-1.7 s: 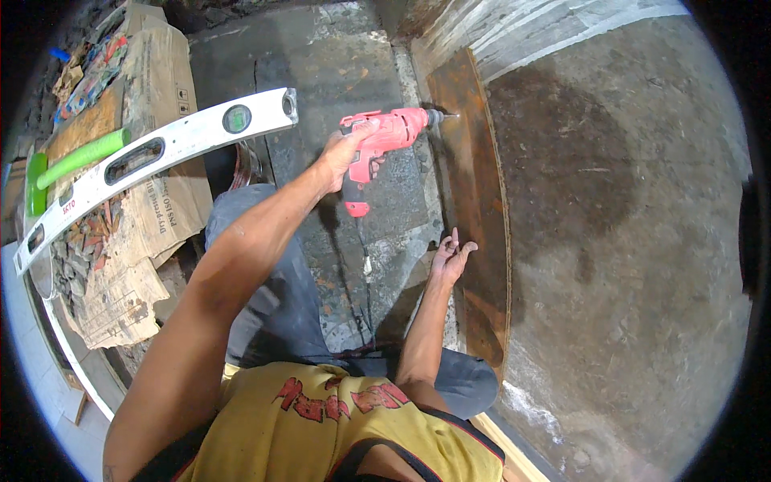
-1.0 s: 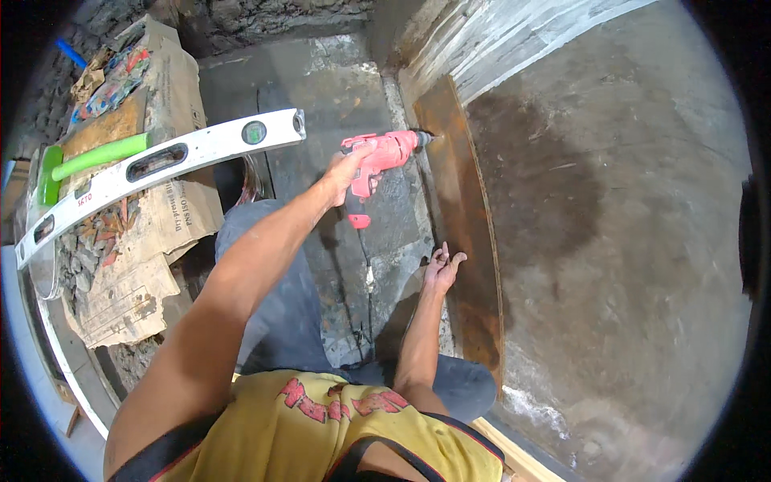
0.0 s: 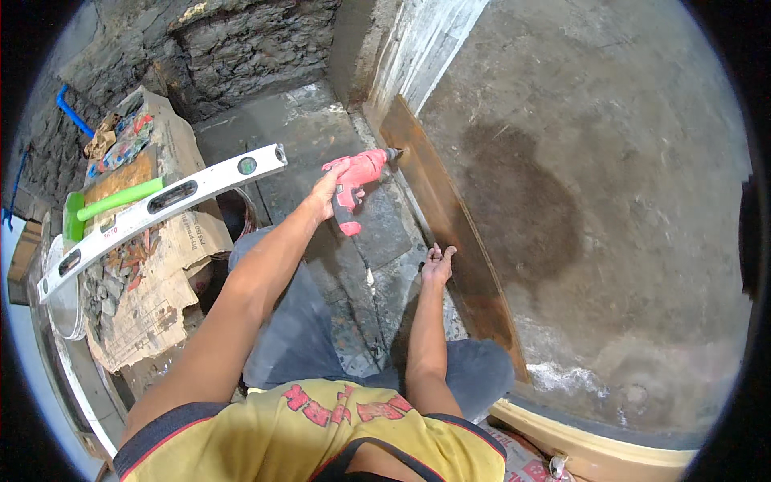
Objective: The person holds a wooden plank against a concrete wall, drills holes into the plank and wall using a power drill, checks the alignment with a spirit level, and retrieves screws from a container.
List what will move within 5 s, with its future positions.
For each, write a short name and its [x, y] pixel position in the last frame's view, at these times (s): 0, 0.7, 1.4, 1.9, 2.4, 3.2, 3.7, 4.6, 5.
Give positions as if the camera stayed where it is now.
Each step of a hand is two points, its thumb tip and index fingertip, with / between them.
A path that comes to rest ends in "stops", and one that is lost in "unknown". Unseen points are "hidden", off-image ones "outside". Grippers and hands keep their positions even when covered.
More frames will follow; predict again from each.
red power drill: [357, 174] [348, 174] [353, 180] [342, 181] [347, 186] [367, 191] [544, 217] outside outside
left hand: [347, 157]/[357, 165] [338, 160]/[345, 167] [342, 164]/[350, 173] [330, 167]/[337, 178] [330, 172]/[342, 182] [345, 195]/[369, 192] [525, 255]/[539, 219] [390, 278]/[390, 276] [391, 277]/[389, 275]
right hand: [454, 244]/[443, 245] [451, 247]/[442, 246] [451, 248]/[442, 253] [442, 248]/[435, 257] [443, 249]/[440, 259] [435, 241]/[430, 248] [513, 299]/[554, 295] [445, 475]/[442, 476] [445, 472]/[441, 473]

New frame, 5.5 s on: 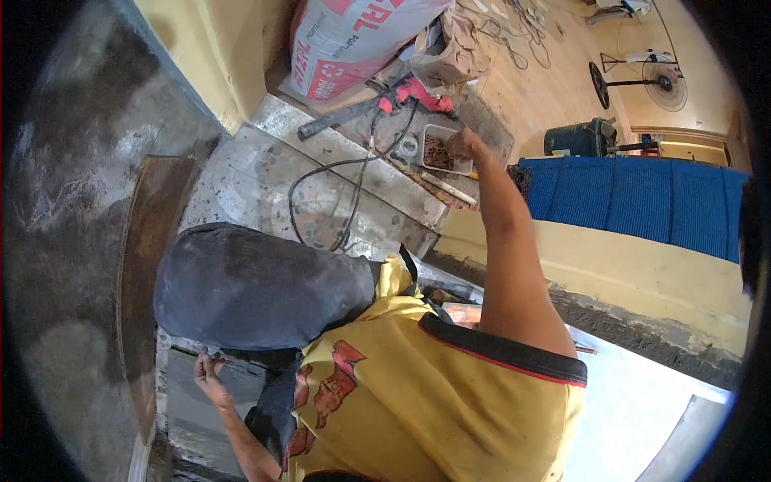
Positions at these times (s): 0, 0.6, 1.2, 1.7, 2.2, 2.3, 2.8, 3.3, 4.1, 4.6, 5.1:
claw hammer with gray handle: [349, 112] [349, 112] [349, 112] [349, 112] [342, 112] [351, 106] [383, 116] [377, 219] [147, 435] [149, 421] [149, 416]
small metal screw: hidden hidden hidden [445, 143] hidden hidden hidden hidden hidden hidden [187, 400]
left hand: [204, 354]/[205, 345] [216, 345]/[219, 337] [198, 360]/[200, 351] [193, 356]/[194, 347] [187, 364]/[188, 355] [185, 358]/[186, 349] [182, 353]/[184, 344] [175, 379]/[181, 375] [200, 412]/[151, 381] [173, 402]/[156, 383] [185, 395]/[160, 363]
right hand: [453, 151]/[455, 146] [471, 138]/[474, 139] [459, 162]/[458, 162] [442, 139]/[433, 129] [344, 103]/[342, 105] [344, 94]/[344, 97] [378, 104]/[376, 105] [376, 176]/[386, 181] [198, 428]/[186, 419] [184, 418]/[178, 415] [183, 415]/[176, 412]

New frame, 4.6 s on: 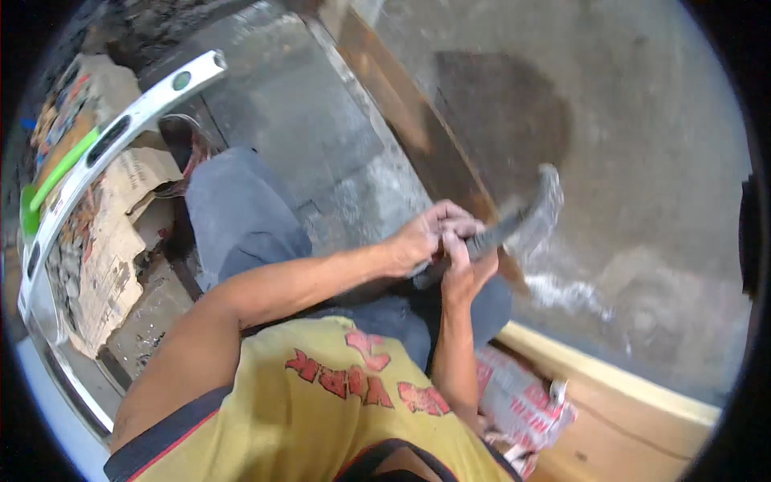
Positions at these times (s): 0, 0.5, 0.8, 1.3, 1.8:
claw hammer with gray handle: [501, 231] [499, 230] [514, 244] [557, 294] [521, 320]
small metal screw: hidden [441, 230] [447, 223] [391, 123] [357, 70]
left hand: [467, 237]/[472, 222] [452, 241]/[465, 227] [467, 251]/[475, 236] [382, 87]/[382, 84] [362, 64]/[354, 62]
right hand: [455, 233]/[460, 230] [453, 230]/[460, 227] [463, 243]/[475, 231] [517, 295]/[528, 283] [484, 337]/[490, 333]

